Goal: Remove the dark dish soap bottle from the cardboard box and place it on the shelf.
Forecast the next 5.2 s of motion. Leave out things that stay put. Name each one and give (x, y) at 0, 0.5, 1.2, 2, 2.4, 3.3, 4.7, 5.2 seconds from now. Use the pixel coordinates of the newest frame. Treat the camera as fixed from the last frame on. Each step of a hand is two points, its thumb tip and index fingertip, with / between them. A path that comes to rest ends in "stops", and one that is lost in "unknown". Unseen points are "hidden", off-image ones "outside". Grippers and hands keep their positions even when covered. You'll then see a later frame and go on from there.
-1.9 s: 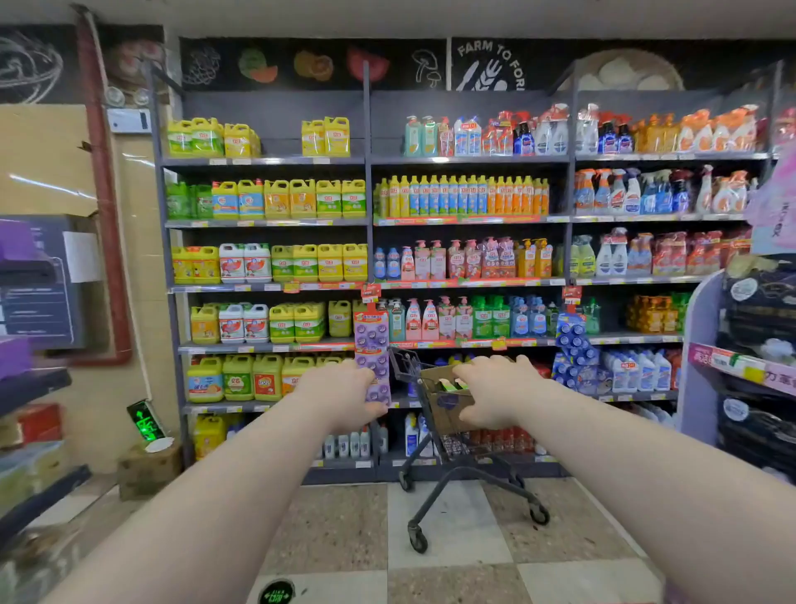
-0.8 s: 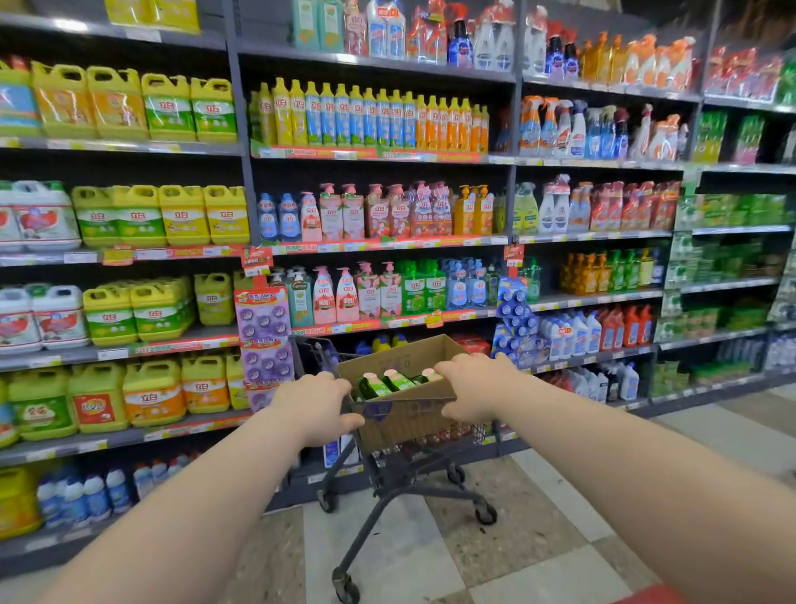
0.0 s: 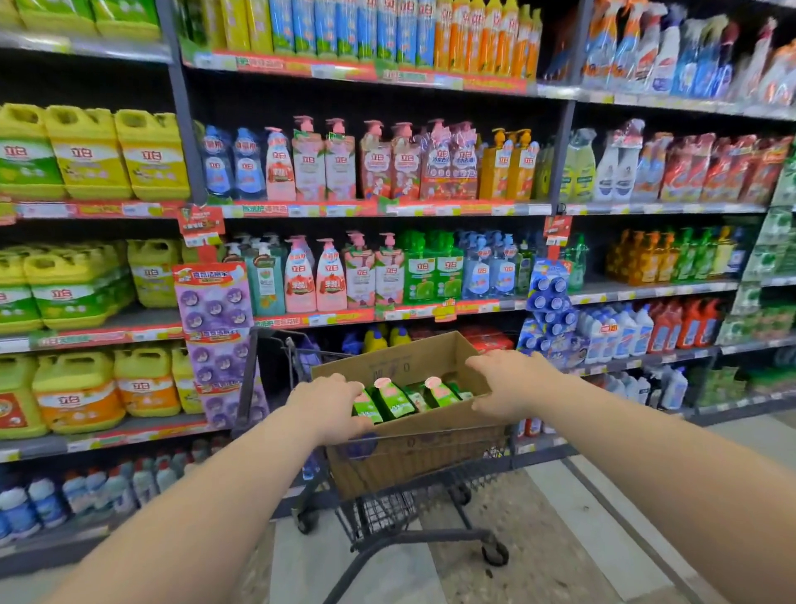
dark green dish soap pump bottle: (394, 400) (394, 400) (394, 400) (394, 400) (394, 402) (392, 394) (604, 324) (680, 324)
left hand: (376, 418)/(363, 389) (398, 366)/(387, 353) (396, 367)/(379, 362) (373, 383)/(361, 383) (389, 396)/(374, 397) (399, 384)/(381, 396) (605, 330)/(601, 321) (686, 322)/(679, 316)
right hand: (471, 397)/(463, 353) (446, 354)/(441, 332) (434, 348)/(423, 336) (400, 380)/(401, 377) (388, 392)/(402, 395) (385, 386)/(396, 389) (602, 310)/(605, 309) (681, 306)/(685, 309)

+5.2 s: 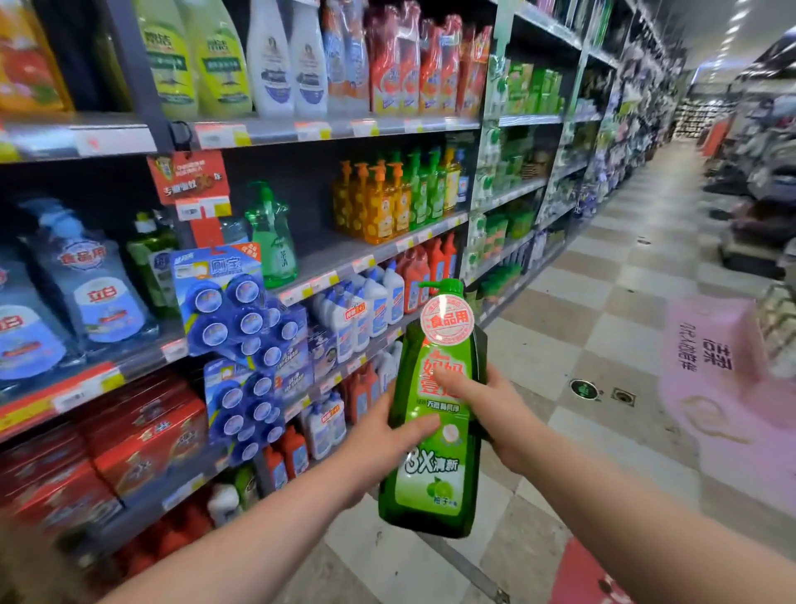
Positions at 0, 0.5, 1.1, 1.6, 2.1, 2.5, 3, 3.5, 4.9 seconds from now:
dark green dish soap pump bottle: (435, 417) (436, 283) (411, 238) (370, 230) (328, 219) (312, 220) (308, 222) (288, 219) (308, 206)
left hand: (445, 417)/(431, 388) (437, 282)/(433, 270) (412, 236)/(403, 233) (372, 229)/(360, 223) (332, 224)/(319, 216) (317, 233)/(296, 224) (303, 203)/(292, 189) (286, 234)/(281, 208) (335, 251)/(318, 236)
right hand: (430, 375)/(438, 362) (431, 257)/(440, 258) (401, 218)/(399, 223) (358, 219)/(351, 222) (318, 213)/(315, 210) (311, 221)/(302, 208) (314, 234)/(302, 208) (293, 229)/(286, 209) (353, 230)/(334, 212)

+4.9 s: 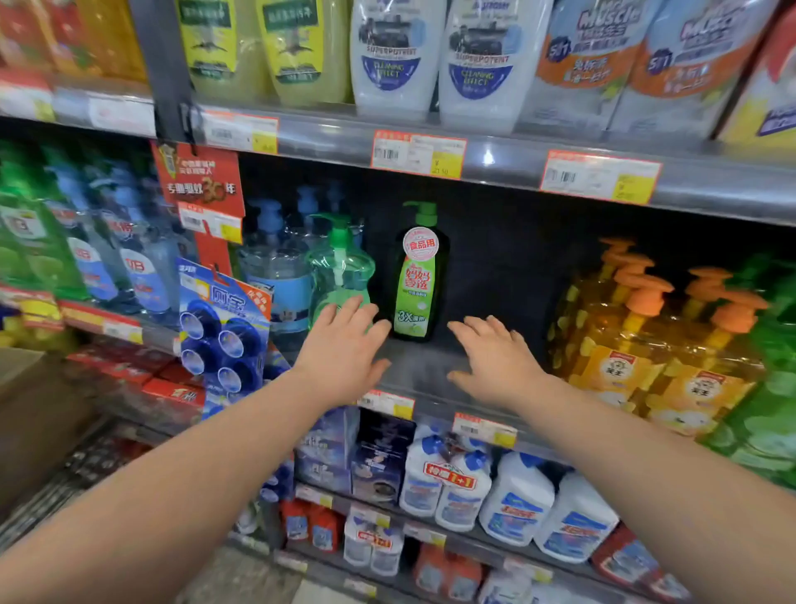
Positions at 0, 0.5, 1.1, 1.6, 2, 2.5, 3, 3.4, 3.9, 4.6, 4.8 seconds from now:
left hand: (371, 380)/(368, 337) (209, 489)/(185, 429) outside outside outside outside outside outside outside outside outside
right hand: (446, 370)/(449, 316) (293, 460)/(287, 385) outside outside outside outside outside outside outside outside outside

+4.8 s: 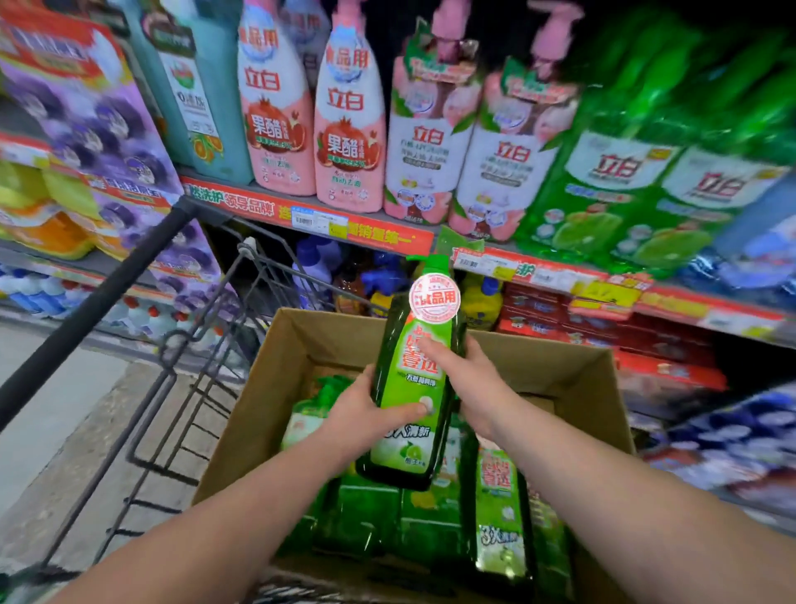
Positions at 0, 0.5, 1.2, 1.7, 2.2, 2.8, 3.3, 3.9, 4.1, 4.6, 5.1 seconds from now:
dark green dish soap pump bottle: (417, 380) outside hidden outside outside outside outside outside outside outside outside
left hand: (425, 409)/(407, 379) outside unknown
right hand: (410, 336)/(434, 327) outside unknown

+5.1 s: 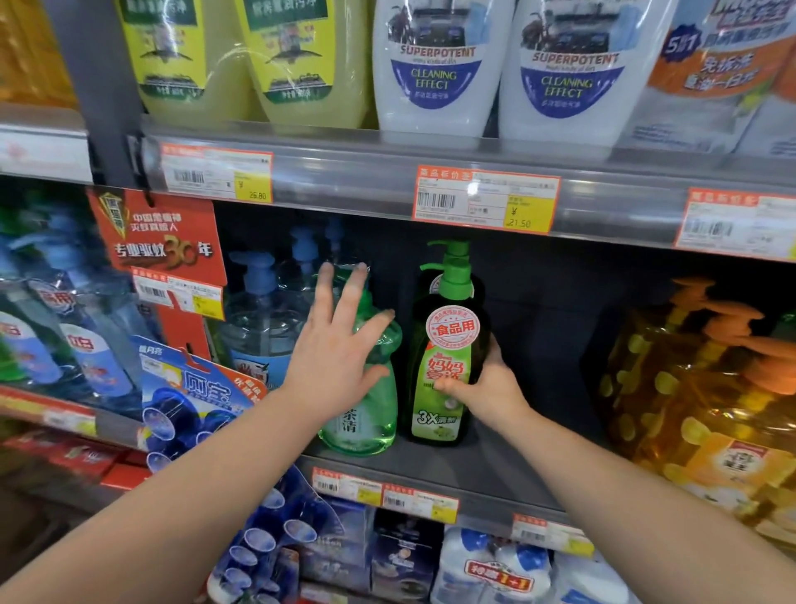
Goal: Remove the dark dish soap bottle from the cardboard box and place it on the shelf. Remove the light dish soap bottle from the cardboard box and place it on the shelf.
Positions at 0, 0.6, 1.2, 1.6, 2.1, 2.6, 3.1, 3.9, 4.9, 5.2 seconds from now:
left hand: (382, 376)/(382, 318) (380, 373)/(381, 313) (393, 413)/(377, 397) outside/(309, 532) outside unknown
right hand: (437, 383)/(476, 331) (433, 372)/(476, 320) (452, 435)/(456, 366) outside/(418, 488) outside unknown

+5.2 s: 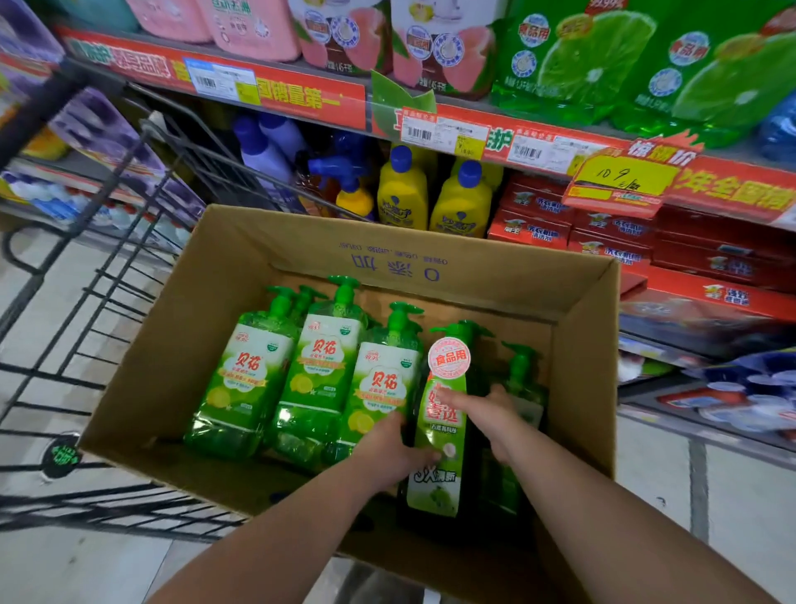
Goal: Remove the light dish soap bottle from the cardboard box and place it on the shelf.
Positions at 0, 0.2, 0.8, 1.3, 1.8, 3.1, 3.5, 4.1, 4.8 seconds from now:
dark green dish soap pump bottle: (440, 433) (441, 434) (475, 367) (769, 421) hidden hidden hidden hidden outside
left hand: (443, 455)/(413, 424) (445, 450)/(408, 420) (473, 386)/(427, 332) (777, 441)/(735, 373) unknown
right hand: (435, 389)/(486, 385) (435, 395)/(473, 385) (467, 301)/(513, 285) outside unknown

